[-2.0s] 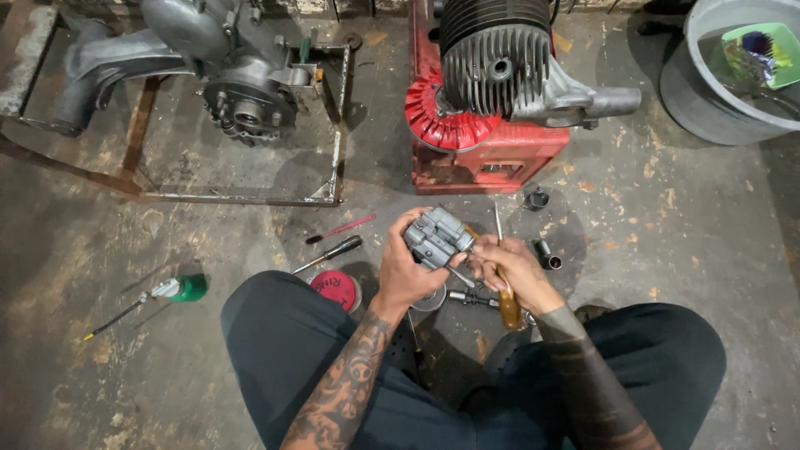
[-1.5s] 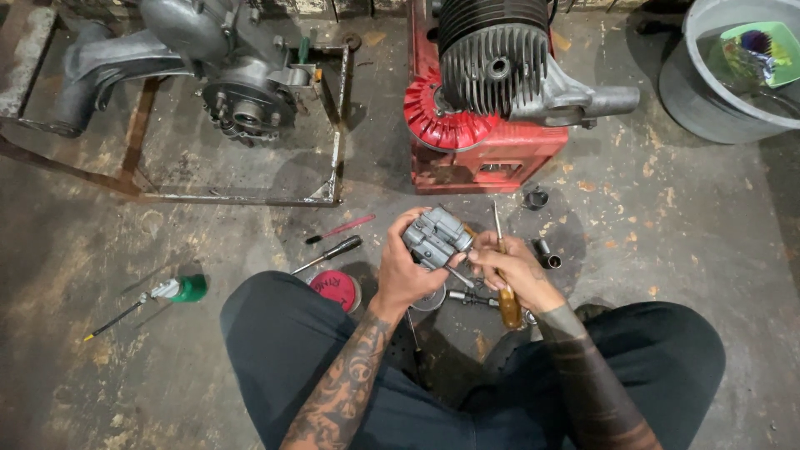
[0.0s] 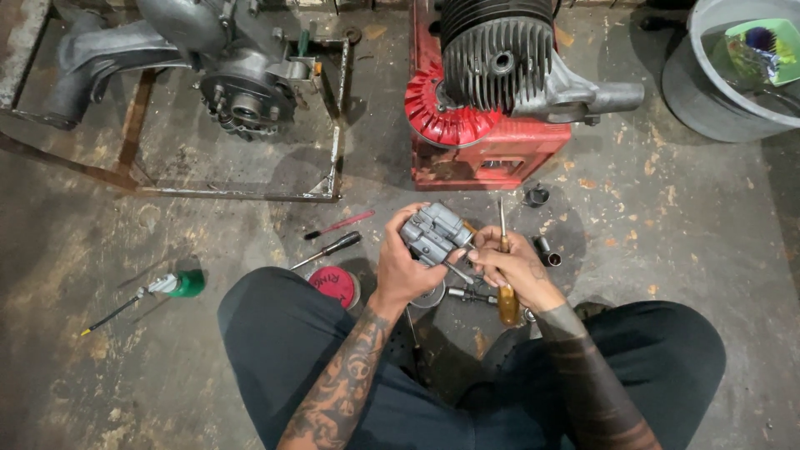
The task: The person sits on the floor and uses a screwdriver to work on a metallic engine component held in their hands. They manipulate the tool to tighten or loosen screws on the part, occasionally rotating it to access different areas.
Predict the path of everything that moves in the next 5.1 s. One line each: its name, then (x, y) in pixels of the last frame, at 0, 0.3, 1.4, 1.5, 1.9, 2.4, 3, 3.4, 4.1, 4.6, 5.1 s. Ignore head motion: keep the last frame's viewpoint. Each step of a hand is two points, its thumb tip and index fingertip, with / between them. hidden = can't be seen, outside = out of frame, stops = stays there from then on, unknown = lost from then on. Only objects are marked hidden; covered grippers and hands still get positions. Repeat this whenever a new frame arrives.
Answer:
grey metal carburetor body: (432, 234) (426, 230) (406, 217) (407, 217) (407, 220) (405, 218) (387, 222) (387, 223) (407, 225) (427, 236) (424, 232)
large screwdriver with amber handle: (506, 267) (509, 267) (531, 257) (535, 257) (536, 255) (531, 253) (502, 267) (500, 279) (498, 230) (483, 247) (480, 241)
small round silver cap: (464, 236) (459, 232) (442, 217) (442, 216) (443, 218) (443, 217) (430, 223) (425, 230) (437, 221) (458, 234) (456, 231)
metal carburetor cover with white float: (452, 226) (447, 222) (433, 209) (434, 209) (435, 211) (434, 210) (417, 212) (413, 215) (431, 215) (452, 231) (448, 228)
left hand: (463, 251)/(416, 214) (461, 250)/(409, 211) (449, 234)/(397, 202) (450, 235)/(398, 203) (450, 236)/(400, 205) (450, 233)/(400, 204) (432, 230)/(369, 207) (422, 230)/(378, 210) (433, 225)/(408, 214) (453, 243)/(427, 229) (439, 236)/(422, 228)
right hand: (475, 257)/(478, 244) (476, 255)/(478, 242) (531, 240)/(516, 236) (537, 237)/(521, 237) (538, 233)/(531, 226) (525, 231)/(519, 224) (489, 265)/(488, 264) (482, 269)/(489, 264) (478, 215)/(481, 213) (454, 256)/(453, 221) (446, 248)/(453, 221)

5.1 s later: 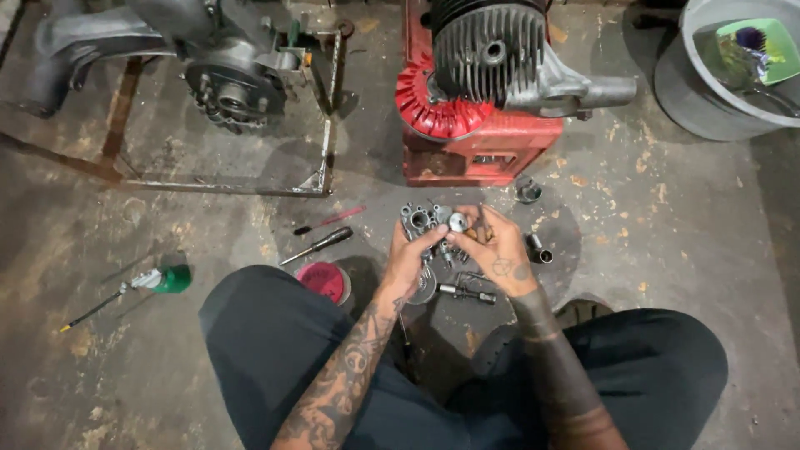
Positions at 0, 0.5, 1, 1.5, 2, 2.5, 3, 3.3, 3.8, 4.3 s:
grey metal carburetor body: (425, 222) (426, 224) (413, 222) (383, 216) (385, 210) (400, 208) (391, 215) (403, 211) (431, 214) (452, 233)
large screwdriver with amber handle: (482, 233) (495, 228) (508, 228) (491, 257) (471, 262) (488, 235) (515, 261) (498, 279) (496, 251) (524, 240)
small round silver cap: (458, 222) (468, 217) (475, 215) hidden hidden hidden (437, 251) stops
metal carburetor cover with white float: (450, 219) (452, 222) (437, 216) (402, 203) (407, 205) (423, 202) (420, 203) (433, 197) (453, 193) (455, 208)
left hand: (440, 227)/(423, 219) (454, 233)/(432, 217) (437, 224)/(414, 217) (399, 208)/(383, 207) (405, 212)/(386, 199) (418, 217)/(403, 198) (418, 230)/(390, 192) (401, 234)/(394, 199) (381, 204)/(410, 190) (420, 221)/(439, 201)
right hand: (448, 239)/(456, 212) (466, 220)/(460, 207) (474, 217)/(478, 206) (473, 247)/(476, 245) (456, 261)/(463, 259) (488, 216)/(485, 216) (527, 216)/(521, 220) (482, 235)/(479, 219) (481, 221)/(486, 212) (495, 224)/(497, 208)

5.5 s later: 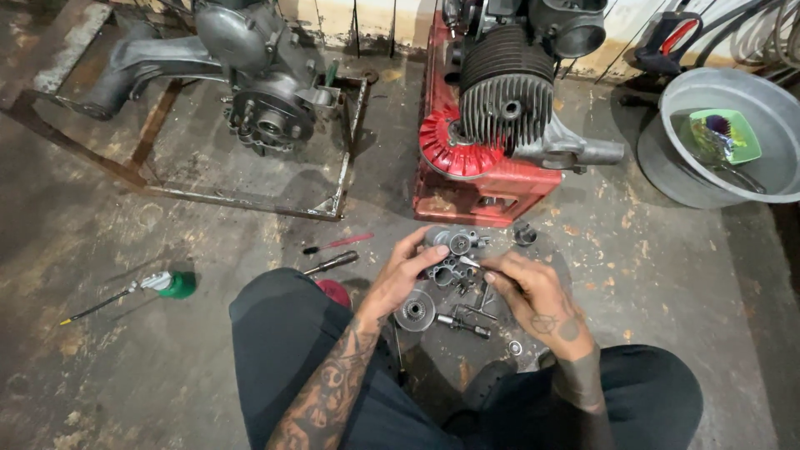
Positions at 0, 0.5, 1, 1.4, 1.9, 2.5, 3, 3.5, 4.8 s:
grey metal carburetor body: (450, 261) (451, 262) (454, 264) (445, 254) (427, 239) (426, 242) (422, 238) (428, 238) (441, 249)
large screwdriver with amber handle: (519, 286) (519, 290) (529, 299) (521, 289) (510, 290) (504, 288) (486, 285) hidden hidden
metal carburetor cover with white float: (456, 243) (458, 247) (461, 254) (454, 243) (444, 232) (443, 237) (439, 232) (441, 228) (451, 236)
left hand: (445, 246)/(446, 226) (447, 256)/(452, 231) (451, 265)/(455, 234) (445, 255)/(445, 223) (445, 251)/(432, 215) (436, 251)/(430, 215) (431, 244)/(422, 213) (432, 238)/(422, 214) (442, 247)/(433, 222)
right hand: (487, 280)/(476, 270) (493, 282)/(479, 273) (502, 288)/(485, 281) (489, 278)/(474, 267) (478, 270)/(467, 257) (474, 275)/(465, 257) (468, 264)/(454, 230) (468, 262)/(453, 224) (472, 253)/(465, 235)

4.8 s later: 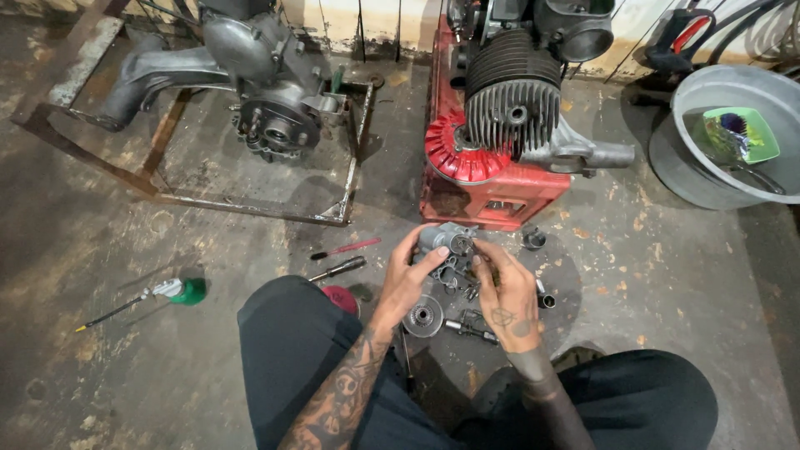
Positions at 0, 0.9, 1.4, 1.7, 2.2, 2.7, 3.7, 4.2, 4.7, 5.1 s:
grey metal carburetor body: (448, 254) (449, 257) (412, 249) (407, 250) (414, 254) (453, 276) (451, 283) (434, 263) (415, 249) (431, 247)
large screwdriver with amber handle: hidden hidden (530, 303) (523, 300) (514, 297) (511, 265) (510, 267) (525, 273) (519, 274) (510, 283)
metal carburetor cover with white float: (458, 241) (464, 245) (411, 221) (404, 224) (412, 226) (460, 254) (472, 256) (507, 250) (500, 251) (494, 256)
left hand: (448, 253)/(439, 227) (456, 255)/(445, 230) (400, 228)/(401, 223) (395, 229)/(399, 230) (402, 232)/(405, 232) (449, 253)/(443, 248) (438, 250)/(447, 261) (418, 241)/(427, 248) (398, 238)/(405, 234) (419, 249)/(415, 225)
right hand: (478, 259)/(472, 240) (490, 251)/(483, 265) (509, 287)/(511, 301) (485, 298)/(496, 317) (502, 284)/(503, 294) (477, 260)/(483, 233) (471, 271)/(477, 244) (524, 247)/(516, 240) (514, 250)/(512, 245) (511, 257)/(510, 256)

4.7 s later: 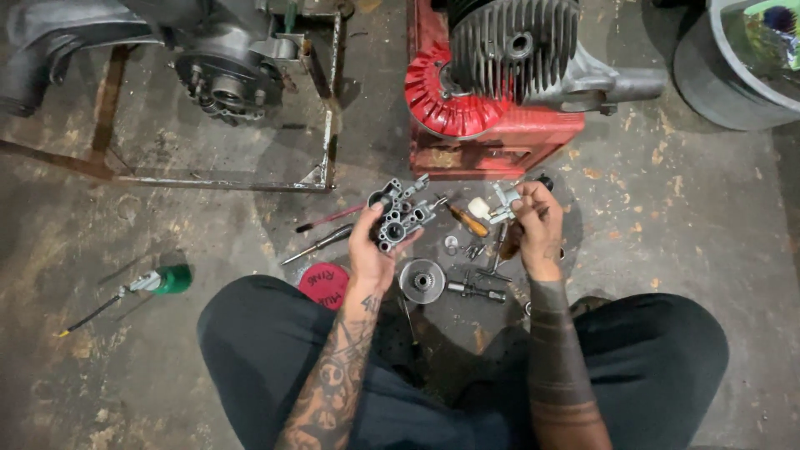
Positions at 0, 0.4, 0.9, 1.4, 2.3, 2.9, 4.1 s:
grey metal carburetor body: (399, 215) (416, 213) (370, 204) (364, 211) (394, 210) (411, 242) (448, 255)
large screwdriver with amber handle: (521, 230) (511, 235) (481, 232) (475, 249) (540, 217) (579, 316) (527, 246)
metal carburetor cover with white float: (499, 205) (492, 206) (469, 219) (451, 230) hidden hidden hidden
left hand: (377, 205)/(386, 197) (402, 218)/(396, 187) (340, 199)/(358, 189) (337, 206)/(347, 201) (352, 212)/(368, 182) (360, 224)/(407, 204) (417, 227)/(475, 246)
right hand: (514, 203)/(512, 196) (512, 206)/(511, 204) (468, 221)/(477, 224) (459, 231)/(465, 234) (521, 228)/(535, 209) (562, 313)/(568, 317) (526, 216)/(510, 221)

